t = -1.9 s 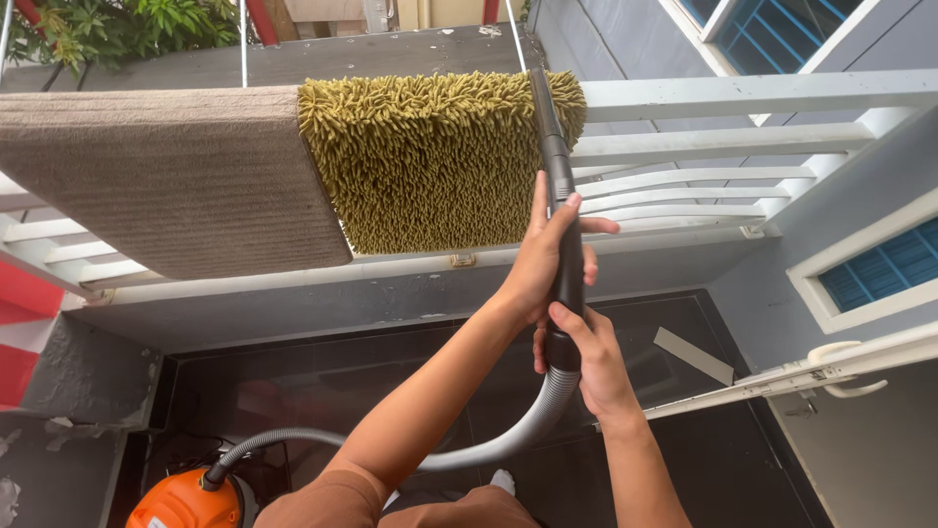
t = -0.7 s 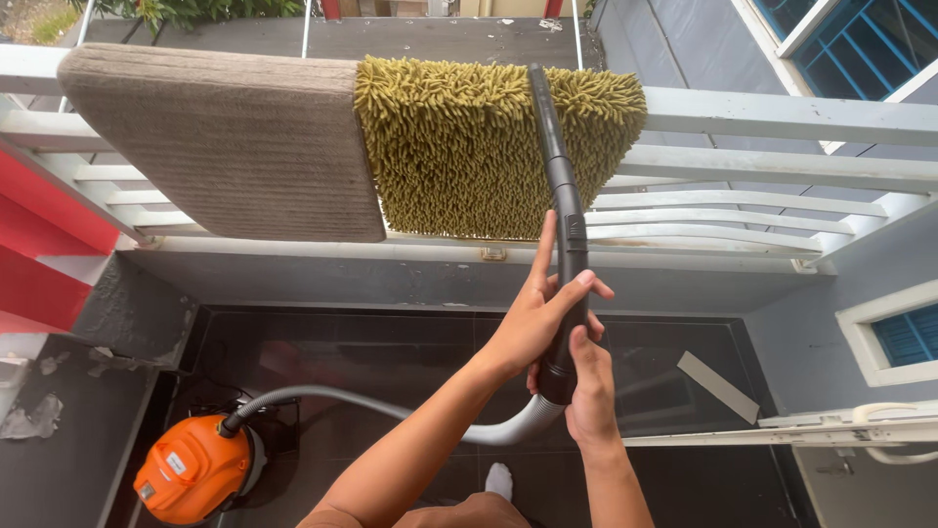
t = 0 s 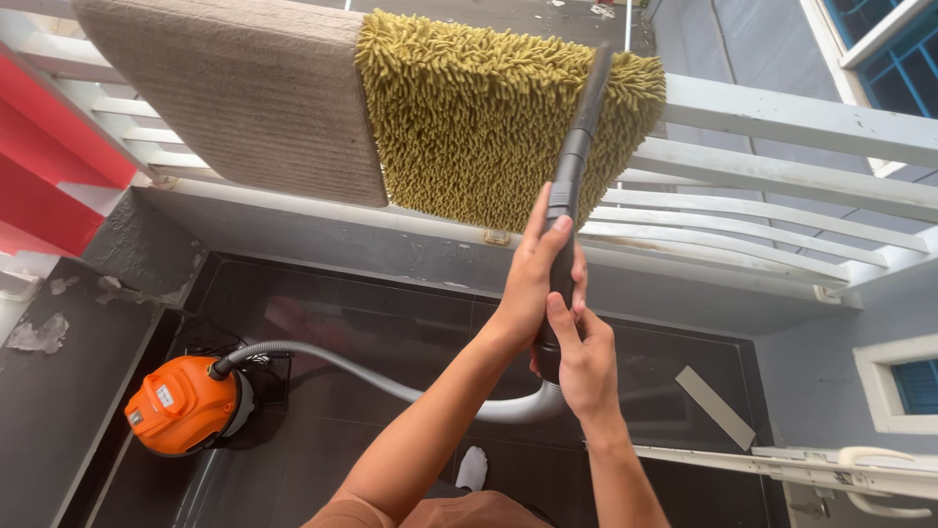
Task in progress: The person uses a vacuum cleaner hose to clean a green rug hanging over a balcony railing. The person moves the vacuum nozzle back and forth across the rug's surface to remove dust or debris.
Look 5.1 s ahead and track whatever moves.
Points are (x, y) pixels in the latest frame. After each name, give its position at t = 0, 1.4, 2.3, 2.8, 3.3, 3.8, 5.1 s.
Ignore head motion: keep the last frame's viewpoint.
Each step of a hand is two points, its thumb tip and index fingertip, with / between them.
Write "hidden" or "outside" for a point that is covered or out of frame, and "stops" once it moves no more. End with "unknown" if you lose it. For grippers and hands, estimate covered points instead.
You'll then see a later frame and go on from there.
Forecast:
vacuum hose with black handle and nozzle: (563, 202) (334, 183) (418, 192) (461, 221) (565, 235) (619, 220) (653, 196)
left hand: (564, 223)/(547, 181) (327, 218)/(318, 173) (418, 236)/(392, 183) (456, 245)/(447, 188) (556, 253)/(553, 202) (620, 235)/(605, 190) (656, 190)/(637, 162)
right hand: (558, 299)/(540, 328) (355, 302)/(326, 329) (423, 307)/(391, 292) (443, 339)/(397, 333) (530, 341)/(482, 341) (607, 328)/(551, 339) (666, 272)/(608, 301)

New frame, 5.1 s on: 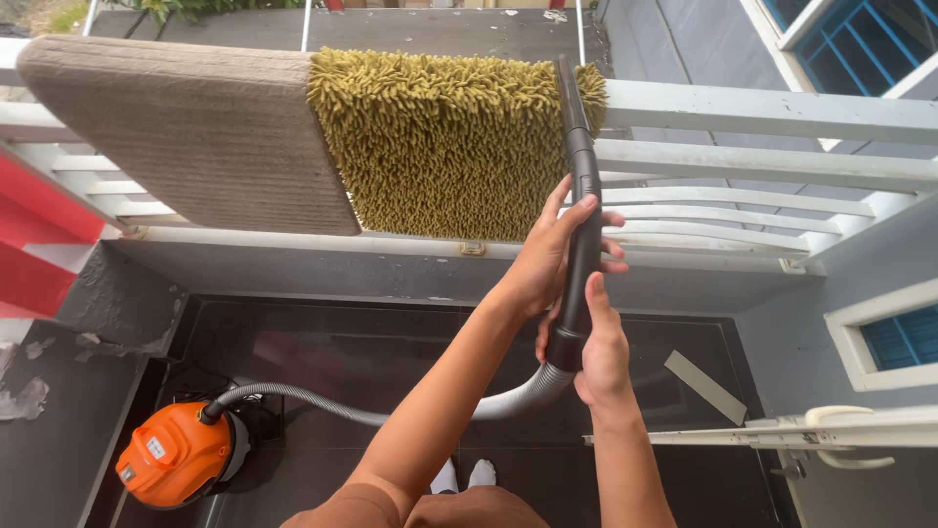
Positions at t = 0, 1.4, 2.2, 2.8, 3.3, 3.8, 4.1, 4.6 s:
vacuum hose with black handle and nozzle: (586, 205) (430, 239) (389, 247) (353, 240) (316, 236) (273, 223) (260, 224) (238, 202)
left hand: (586, 200)/(570, 173) (447, 251)/(421, 213) (410, 252)/(390, 229) (366, 241)/(352, 211) (328, 231)/(328, 211) (286, 228)/(286, 201) (264, 229)/(256, 196) (243, 199)/(233, 178)
right hand: (607, 278)/(559, 312) (476, 324)/(455, 377) (450, 321)/(432, 382) (405, 306)/(398, 368) (365, 298)/(361, 362) (329, 303)/(322, 363) (313, 297)/(307, 357) (290, 265)/(291, 327)

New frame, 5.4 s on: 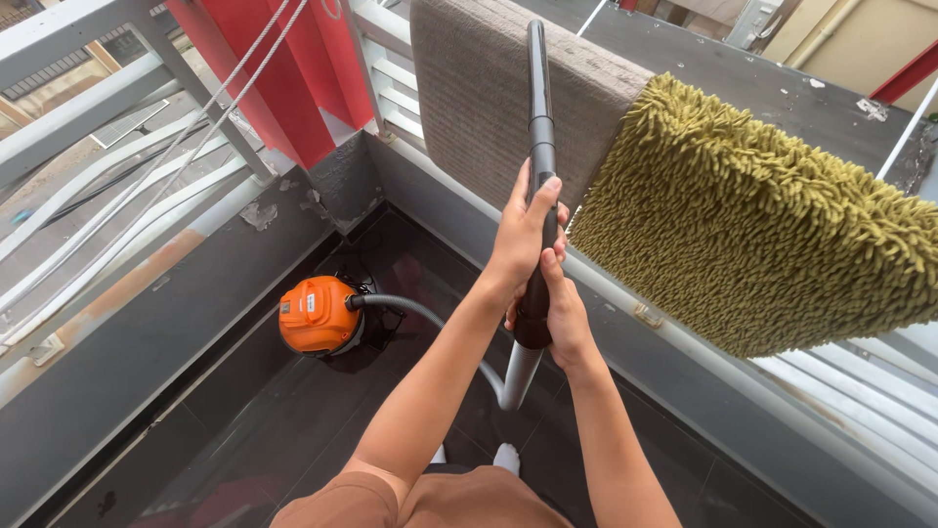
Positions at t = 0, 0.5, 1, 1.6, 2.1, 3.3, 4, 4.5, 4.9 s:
vacuum hose with black handle and nozzle: (544, 176) (478, 165) (504, 154) (578, 152) (529, 129) (446, 72) (433, 57) (436, 90) (499, 144)
left hand: (556, 182)/(544, 154) (491, 167)/(484, 147) (514, 160)/(498, 132) (607, 163)/(549, 131) (539, 132)/(506, 114) (443, 71)/(469, 83) (424, 57)/(464, 86) (428, 85)/(459, 95) (484, 134)/(520, 139)
right hand: (554, 253)/(518, 296) (483, 271)/(474, 297) (506, 252)/(493, 281) (602, 236)/(578, 261) (554, 210)/(536, 240) (460, 156)/(442, 193) (417, 204)/(427, 207) (427, 214)/(430, 217) (499, 241)/(486, 273)

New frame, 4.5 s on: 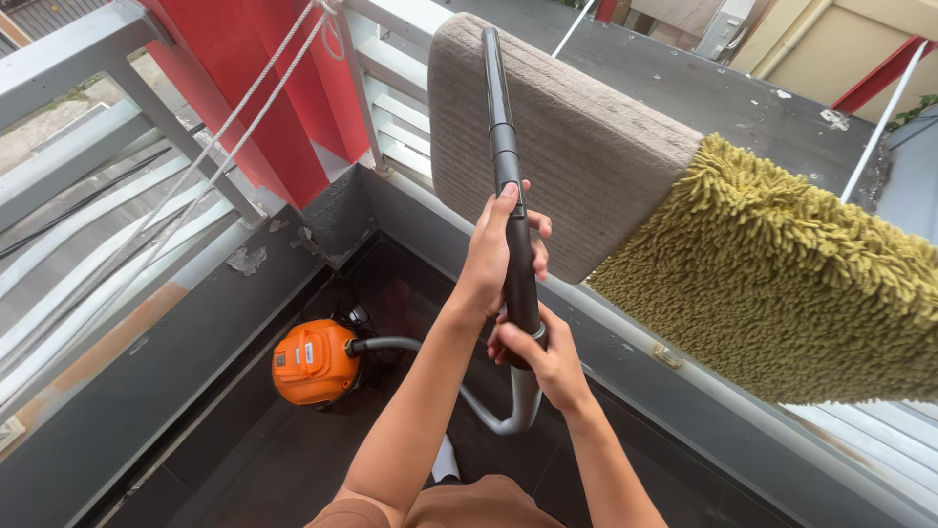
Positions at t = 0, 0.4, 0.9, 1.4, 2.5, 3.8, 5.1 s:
vacuum hose with black handle and nozzle: (510, 191) (581, 248) (646, 288) (701, 325) (722, 379) (648, 376) outside
left hand: (505, 189)/(528, 188) (572, 244)/(598, 237) (664, 303)/(659, 298) (720, 343)/(714, 346) (742, 399)/(728, 399) (649, 403)/(649, 400) outside
right hand: (507, 326)/(503, 322) (586, 352)/(564, 379) (678, 390)/(617, 423) (722, 410)/(658, 433) (735, 475)/(667, 491) (630, 474)/(566, 471) outside

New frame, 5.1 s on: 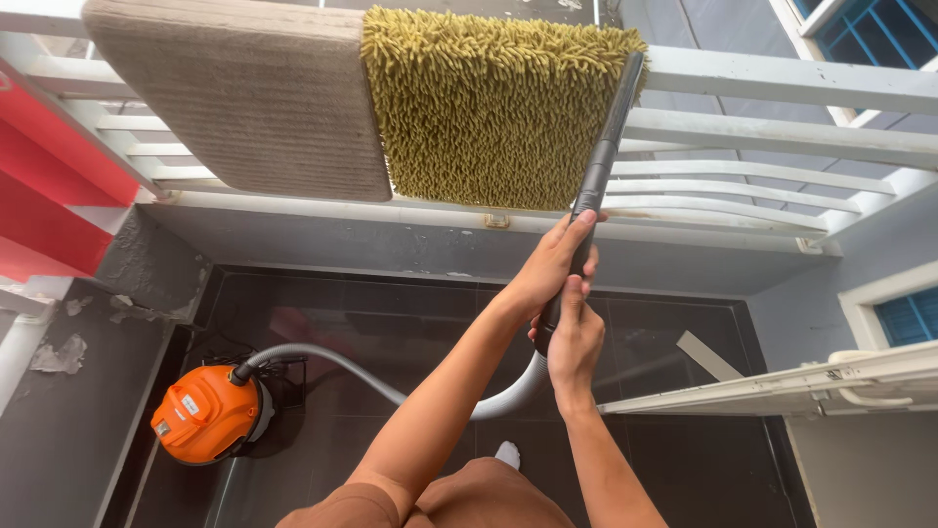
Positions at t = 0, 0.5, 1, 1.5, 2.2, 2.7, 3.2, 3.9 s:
vacuum hose with black handle and nozzle: (589, 201) (392, 169) (502, 155) (416, 146) (631, 161) (471, 151) (451, 175) (564, 188)
left hand: (589, 212)/(607, 220) (399, 176)/(419, 188) (512, 160)/(521, 172) (424, 157)/(444, 169) (641, 170)/(608, 132) (475, 162)/(453, 137) (469, 183)/(428, 158) (571, 198)/(553, 174)
right hand: (580, 280)/(539, 314) (433, 239)/(416, 289) (523, 228)/(491, 269) (447, 218)/(429, 271) (638, 237)/(583, 270) (490, 227)/(465, 270) (501, 244)/(466, 278) (574, 266)/(527, 299)

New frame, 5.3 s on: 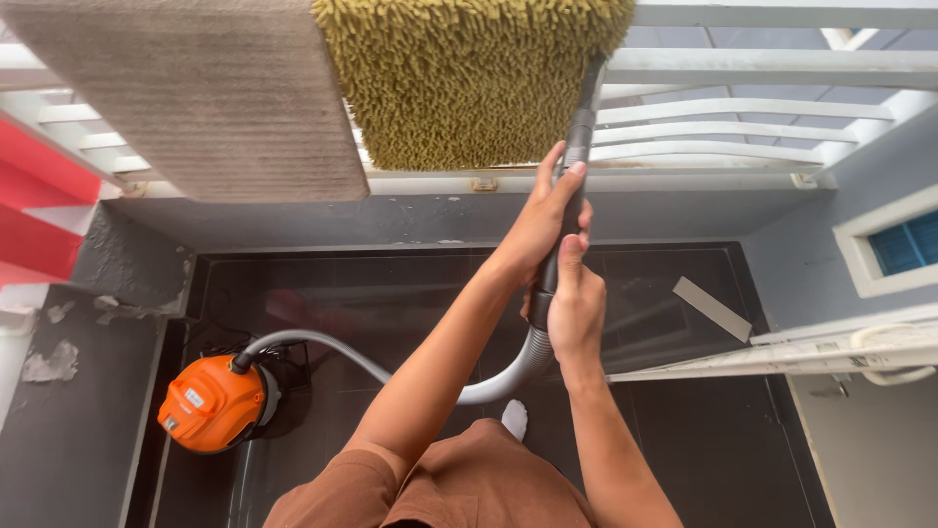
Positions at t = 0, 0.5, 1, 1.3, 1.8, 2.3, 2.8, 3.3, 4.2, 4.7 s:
vacuum hose with black handle and nozzle: (575, 164) (366, 174) (483, 182) (586, 182) (382, 177) (490, 183) (497, 180) (378, 187) (460, 185) (399, 191)
left hand: (579, 170)/(560, 145) (364, 170)/(357, 157) (498, 170)/(464, 158) (592, 183)/(575, 166) (382, 175)/(375, 165) (501, 172)/(471, 165) (497, 176)/(490, 168) (382, 175)/(366, 172) (458, 173)/(467, 176) (399, 175)/(393, 175)
right hand: (581, 241)/(533, 280) (390, 237)/(386, 292) (527, 233)/(493, 281) (589, 242)/(552, 281) (407, 231)/(405, 285) (526, 225)/(499, 275) (502, 228)/(485, 276) (413, 222)/(407, 275) (454, 215)/(449, 264) (422, 217)/(419, 266)

